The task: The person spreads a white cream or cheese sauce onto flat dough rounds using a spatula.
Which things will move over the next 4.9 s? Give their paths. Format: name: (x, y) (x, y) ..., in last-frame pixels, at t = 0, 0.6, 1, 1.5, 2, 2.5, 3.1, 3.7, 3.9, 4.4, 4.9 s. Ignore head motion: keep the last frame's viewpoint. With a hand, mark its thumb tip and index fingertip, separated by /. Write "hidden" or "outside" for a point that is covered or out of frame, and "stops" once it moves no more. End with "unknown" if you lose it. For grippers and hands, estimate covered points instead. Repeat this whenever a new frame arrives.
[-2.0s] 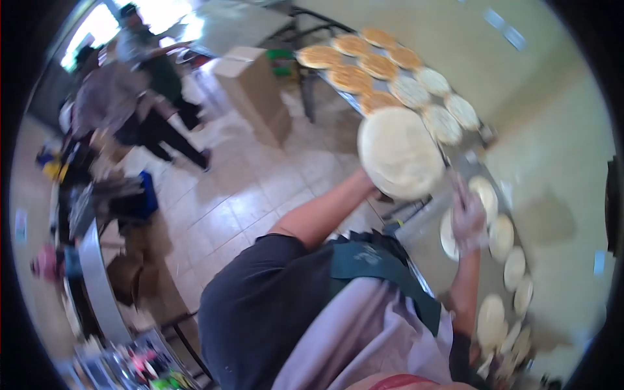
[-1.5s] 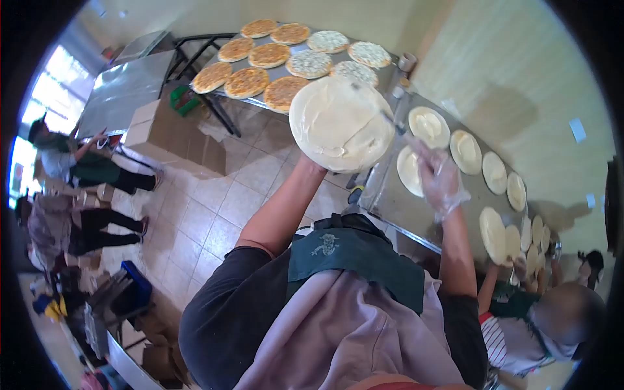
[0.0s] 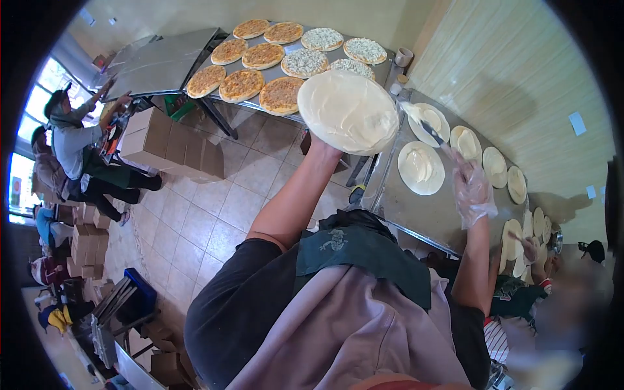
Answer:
long metal spatula with wooden handle: (433, 134) (417, 152) (393, 116) (423, 111) (435, 161) (383, 164) (387, 171) (398, 179) (440, 146) (415, 189) (394, 155)
dough round with white cream: (348, 113) (339, 106) (382, 124) (354, 122) (362, 112) (376, 140) (373, 134) (382, 134) (388, 136) (365, 128) (332, 109)
left hand: (316, 92)/(341, 81) (312, 83)/(331, 76) (359, 100)/(385, 100) (330, 102)/(358, 93) (334, 91)/(363, 82) (353, 111)/(382, 109) (352, 108)/(379, 107) (348, 103)/(374, 98) (356, 106)/(383, 102) (337, 103)/(362, 95) (300, 94)/(324, 78)
right hand: (455, 171)/(451, 151) (462, 172)/(447, 154) (450, 129)/(431, 111) (457, 140)/(451, 125) (455, 198)/(456, 179) (434, 187)/(426, 169) (436, 187)/(429, 171) (445, 197)/(439, 182) (466, 181)/(463, 164) (453, 201)/(449, 186) (427, 187)/(424, 168)

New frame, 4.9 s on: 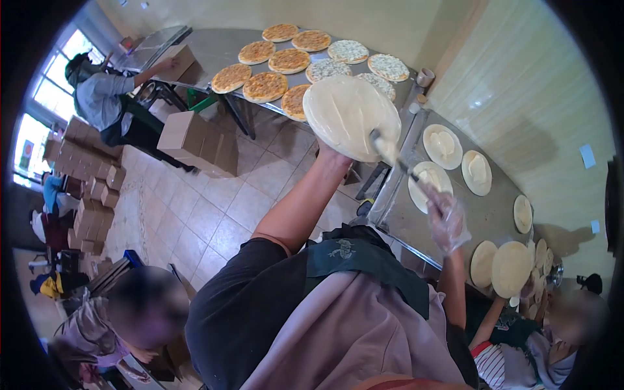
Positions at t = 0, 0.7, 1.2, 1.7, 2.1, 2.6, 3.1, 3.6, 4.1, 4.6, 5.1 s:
long metal spatula with wooden handle: (406, 170) (396, 154) (425, 124) (458, 208) (478, 245) (493, 261) (491, 243) (493, 245) (469, 218) (462, 224) (457, 236)
dough round with white cream: (352, 118) (346, 125) (383, 156) (465, 156) (484, 209) (486, 232) stops
dough round with white cream: (430, 186) (430, 186) (430, 186) (430, 186) (430, 186) (430, 186) (435, 184) (437, 193) (453, 212) (446, 208) (452, 211)
left hand: (324, 101)/(347, 88) (321, 111)/(346, 102) (356, 127)/(383, 121) (417, 126)/(438, 116) (460, 184)/(475, 186) (438, 212)/(433, 220) (420, 186)/(428, 183) (437, 187)/(450, 187) (450, 193)/(463, 194) (442, 188)/(456, 189) (450, 191)/(463, 193)
right hand: (434, 203)/(433, 184) (443, 177)/(434, 155) (456, 153)/(449, 141) (456, 249)/(464, 231) (471, 277)/(482, 264) (478, 289)/(486, 280) (484, 270)/(484, 260) (484, 272)/(488, 263) (473, 241)/(474, 231) (475, 251)/(473, 238) (468, 266)/(468, 253)

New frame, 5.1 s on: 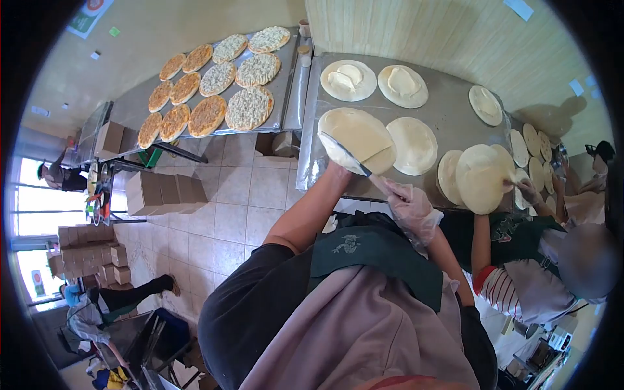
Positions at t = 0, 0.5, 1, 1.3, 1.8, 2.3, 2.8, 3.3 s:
long metal spatula with wooden handle: (362, 168) (371, 171) (362, 164) (392, 131) (366, 157) (415, 124) (410, 182) (413, 140)
dough round with white cream: (357, 141) (352, 137) (361, 143) (370, 147) (368, 153) (370, 148) (351, 124) (405, 151)
left hand: (338, 124)/(356, 117) (334, 122)/(352, 115) (342, 125)/(364, 118) (352, 128)/(377, 123) (348, 130)/(376, 125) (353, 124)/(383, 121) (342, 103)/(372, 100) (390, 119)/(418, 123)
right hand: (395, 195)/(388, 180) (403, 206)/(397, 189) (399, 194)/(387, 173) (416, 168)/(407, 149) (411, 184)/(399, 162) (448, 161)/(442, 141) (434, 221)/(434, 200) (444, 179)/(439, 158)

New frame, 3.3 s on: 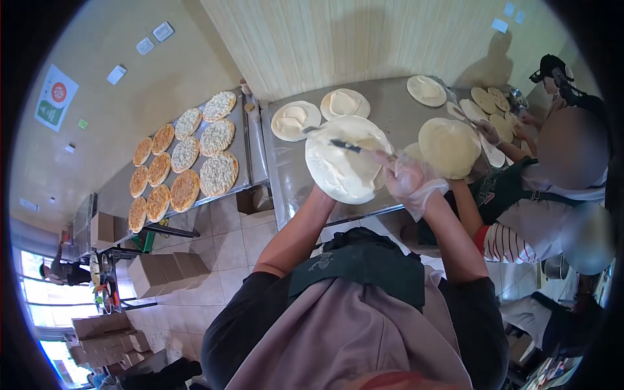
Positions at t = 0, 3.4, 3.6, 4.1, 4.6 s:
long metal spatula with wooden handle: (349, 147) (372, 105) (361, 128) (398, 101) (393, 103)
dough round with white cream: (349, 160) hidden (317, 93) (377, 114) (379, 126)
right hand: (391, 169)/(378, 152) (401, 126)/(394, 115) (395, 152)/(390, 139) (419, 135)/(417, 120) (424, 141)/(417, 125)

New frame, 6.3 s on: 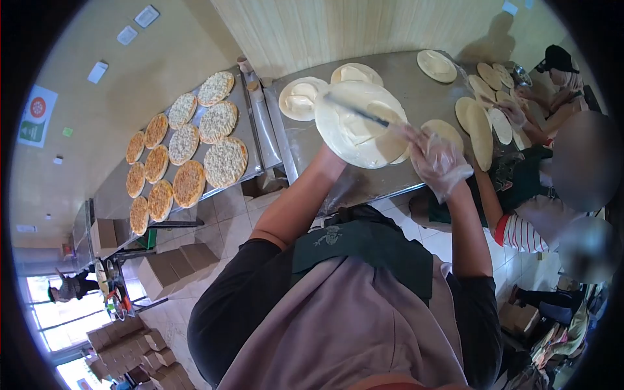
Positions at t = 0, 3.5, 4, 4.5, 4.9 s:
long metal spatula with wooden handle: (375, 119) (304, 115) (279, 143) (286, 121) (276, 160)
dough round with white cream: (362, 124) hidden (270, 146) (270, 144) (262, 137)
right hand: (419, 143)/(410, 130) (332, 128)/(325, 120) (316, 157)/(303, 146) (322, 142)/(309, 127) (317, 165)/(309, 156)

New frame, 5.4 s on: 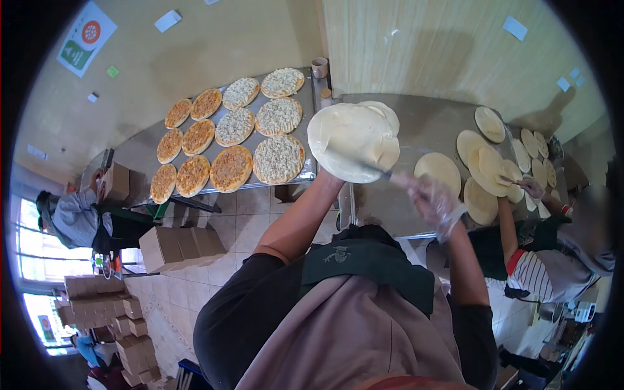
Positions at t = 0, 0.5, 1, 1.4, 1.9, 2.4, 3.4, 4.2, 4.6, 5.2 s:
long metal spatula with wooden handle: (375, 169) (378, 169) (400, 161) (400, 153) (411, 164) (417, 124) (457, 151) (470, 156) (432, 183) (474, 172)
dough round with white cream: (353, 142) (357, 139) (380, 140) (390, 144) (386, 149) (374, 149) hidden hidden hidden hidden
left hand: (336, 125)/(360, 118) (342, 127)/(359, 119) (370, 130)/(388, 119) (377, 126)/(397, 121) (377, 133)/(393, 133) (362, 125)/(387, 123) unknown
right hand: (415, 188)/(405, 171) (406, 201)/(404, 185) (422, 194)/(421, 177) (426, 190)/(423, 173) (453, 184)/(442, 165) (447, 142)/(441, 131) (471, 189)/(470, 175) (482, 189)/(482, 177) (443, 220)/(448, 203) (493, 205)/(495, 192)

